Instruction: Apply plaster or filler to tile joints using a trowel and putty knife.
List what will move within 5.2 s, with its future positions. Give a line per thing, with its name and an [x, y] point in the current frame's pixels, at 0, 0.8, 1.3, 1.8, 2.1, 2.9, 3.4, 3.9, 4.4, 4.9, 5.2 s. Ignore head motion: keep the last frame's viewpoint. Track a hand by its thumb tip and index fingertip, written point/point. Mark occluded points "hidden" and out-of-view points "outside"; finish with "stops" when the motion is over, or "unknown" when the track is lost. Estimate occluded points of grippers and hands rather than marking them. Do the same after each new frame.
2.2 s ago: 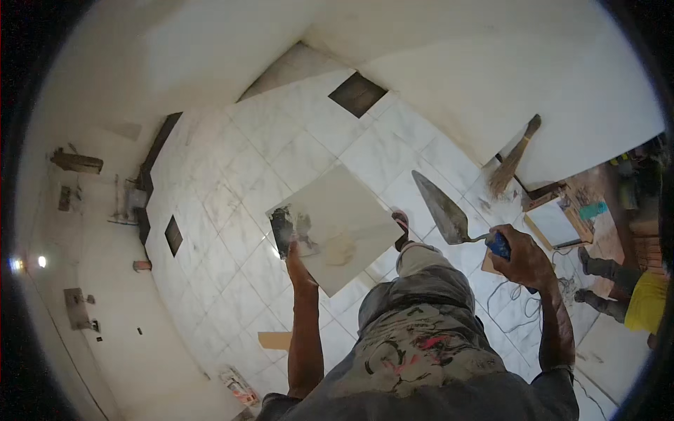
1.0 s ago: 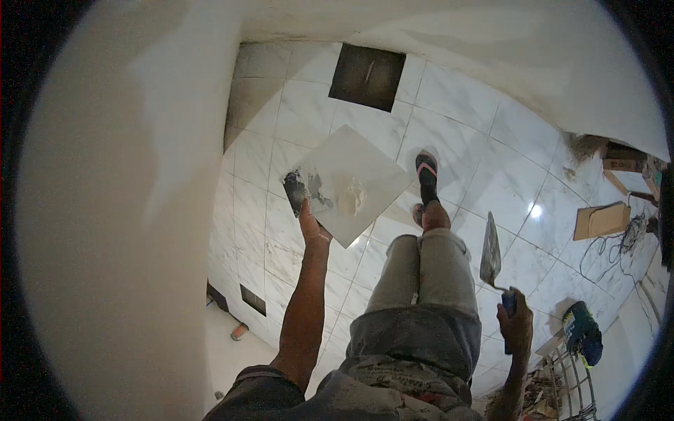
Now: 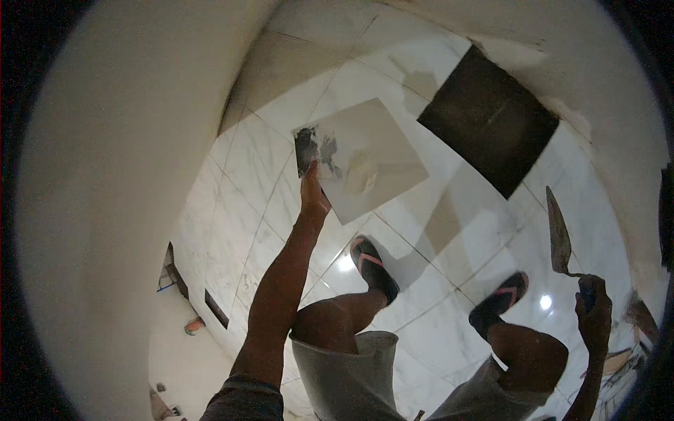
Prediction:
pointed trowel with blue handle: [564, 258] [453, 209] [414, 211] [361, 160] [341, 135] [322, 137] [323, 162] [327, 163] [341, 146] stops
square white tile with a lump of plaster: [360, 160] [348, 126] [348, 117] [347, 117] [356, 128] stops
flat rectangular putty knife: [314, 151] [314, 125] [314, 115] [315, 117] [326, 128] stops
left hand: [314, 156]/[324, 151] [280, 141]/[287, 131] [285, 131]/[291, 128] [288, 138]/[292, 136] [296, 137]/[298, 137] [296, 151]/[296, 151] [297, 186]/[296, 184] [293, 183]/[294, 183] [319, 179]/[318, 178] [319, 177]/[319, 174] [319, 178]/[319, 169]
right hand: [584, 296]/[587, 283] [461, 258]/[466, 242] [410, 253]/[427, 243] [367, 184]/[376, 166] [363, 143]/[357, 127] [327, 129]/[320, 123] [326, 154]/[316, 150] [326, 160]/[325, 148] [350, 158]/[356, 151] stops

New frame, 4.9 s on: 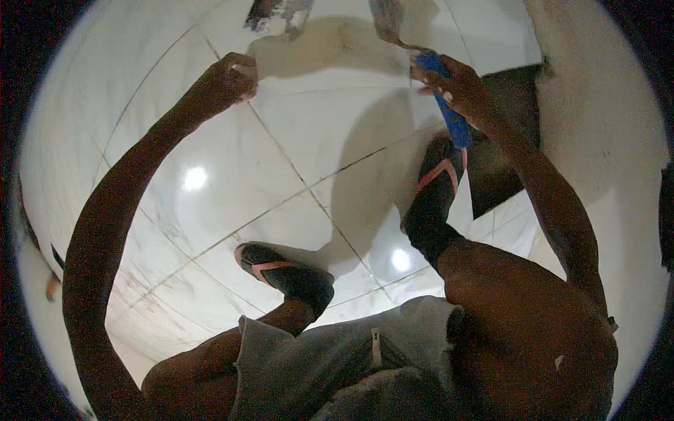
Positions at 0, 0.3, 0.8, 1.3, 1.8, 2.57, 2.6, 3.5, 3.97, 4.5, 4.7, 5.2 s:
pointed trowel with blue handle: [411, 46] [426, 51] [548, 152] [399, 59] [346, 116] [375, 202] [377, 201] [341, 228] [363, 229] [445, 176] hidden hidden
left hand: [255, 86]/[255, 77] [260, 87]/[261, 64] [256, 124]/[255, 107] [233, 121]/[241, 95] [183, 174]/[194, 142] [193, 202]/[191, 170] [193, 201]/[191, 170] [159, 207]/[168, 172] [166, 196]/[174, 155] [332, 356]/[334, 276] [466, 416]/[513, 343] unknown
right hand: [422, 75]/[422, 68] [434, 85]/[433, 70] [526, 197]/[532, 184] [398, 94]/[404, 100] [362, 163]/[379, 147] [406, 245]/[411, 221] [405, 243]/[407, 221] [373, 301]/[353, 260] [392, 282]/[364, 258] [431, 321]/[387, 234] [546, 390]/[623, 203] [613, 227]/[628, 174]

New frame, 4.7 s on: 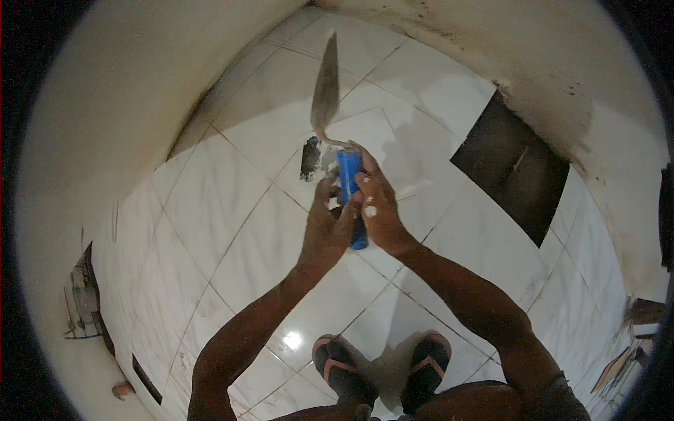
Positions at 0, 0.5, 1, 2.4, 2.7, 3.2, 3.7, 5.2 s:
pointed trowel with blue handle: [330, 135] [342, 106] [350, 80] outside outside [338, 4] [339, 20] outside
left hand: [356, 196]/[340, 173] [360, 163]/[344, 139] [378, 138]/[356, 132] outside [345, 3]/outside [338, 11]/[334, 14] [332, 17]/[324, 21] outside
right hand: [360, 175]/[351, 150] [435, 138]/[433, 115] [499, 172]/[504, 155] [461, 96]/[465, 85] [443, 58]/[448, 51] [400, 31]/[406, 28] [398, 31]/[404, 28] [400, 20]/[406, 16]

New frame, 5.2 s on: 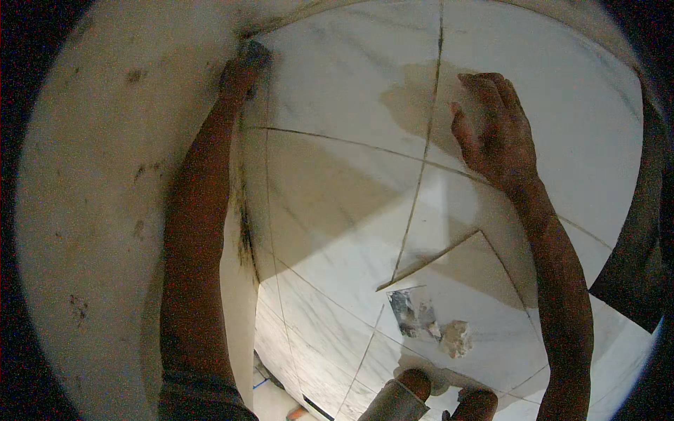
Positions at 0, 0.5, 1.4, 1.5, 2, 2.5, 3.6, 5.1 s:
pointed trowel with blue handle: [256, 57] [268, 55] [266, 76] [265, 78] [256, 91] [269, 56] [278, 70] [281, 95]
left hand: [261, 60]/[253, 60] [277, 52]/[269, 54] [269, 90]/[260, 95] [266, 94]/[257, 99] [256, 113]/[251, 108] [260, 80]/[258, 72] [273, 81]/[265, 73] [257, 119]/[257, 120]
right hand: [455, 110]/[467, 76] [465, 114]/[473, 82] [472, 115]/[484, 83] [471, 116]/[483, 85] [473, 121]/[486, 89] [473, 124]/[483, 93] [494, 127]/[511, 96] [490, 129]/[507, 98]

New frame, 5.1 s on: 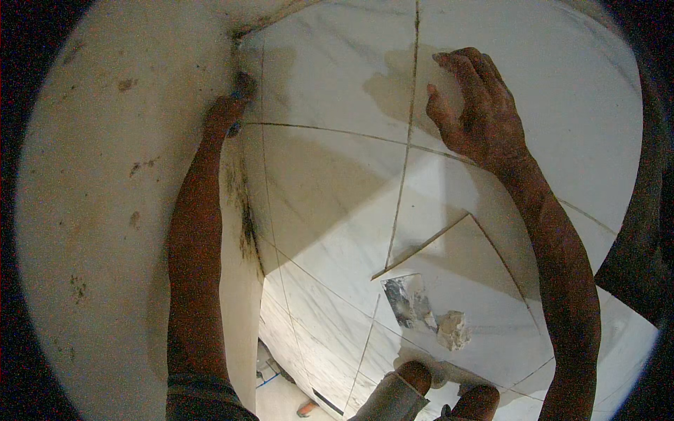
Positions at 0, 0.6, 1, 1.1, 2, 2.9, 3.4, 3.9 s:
pointed trowel with blue handle: [243, 89] [230, 102] [220, 152] [239, 202] outside outside outside outside
left hand: [221, 116]/[223, 117] [229, 113]/[225, 129] [225, 185]/[214, 181] [244, 240]/[235, 228] outside outside outside outside
right hand: [431, 90]/[445, 51] [439, 98]/[454, 60] [456, 144]/[467, 107] [547, 259]/[561, 224] [601, 395]/[612, 385] [592, 407]/[601, 401] [594, 404]/[603, 398] unknown

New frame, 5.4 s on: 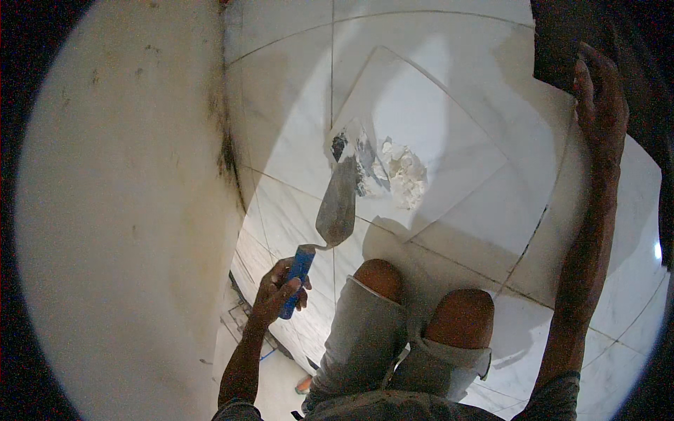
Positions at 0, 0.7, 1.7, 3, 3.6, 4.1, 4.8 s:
pointed trowel with blue handle: [329, 232] [346, 229] [244, 163] [219, 20] [219, 20] [226, 26] [222, 35]
left hand: [300, 279]/[300, 263] [320, 261]/[331, 251] [227, 208]/[236, 195] [219, 35]/[212, 30] [221, 34]/[217, 30] [224, 39]/[220, 37] [218, 49]/[212, 48]
right hand: [582, 64]/[585, 43] [557, 66]/[557, 41] [507, 4]/outside outside outside stops

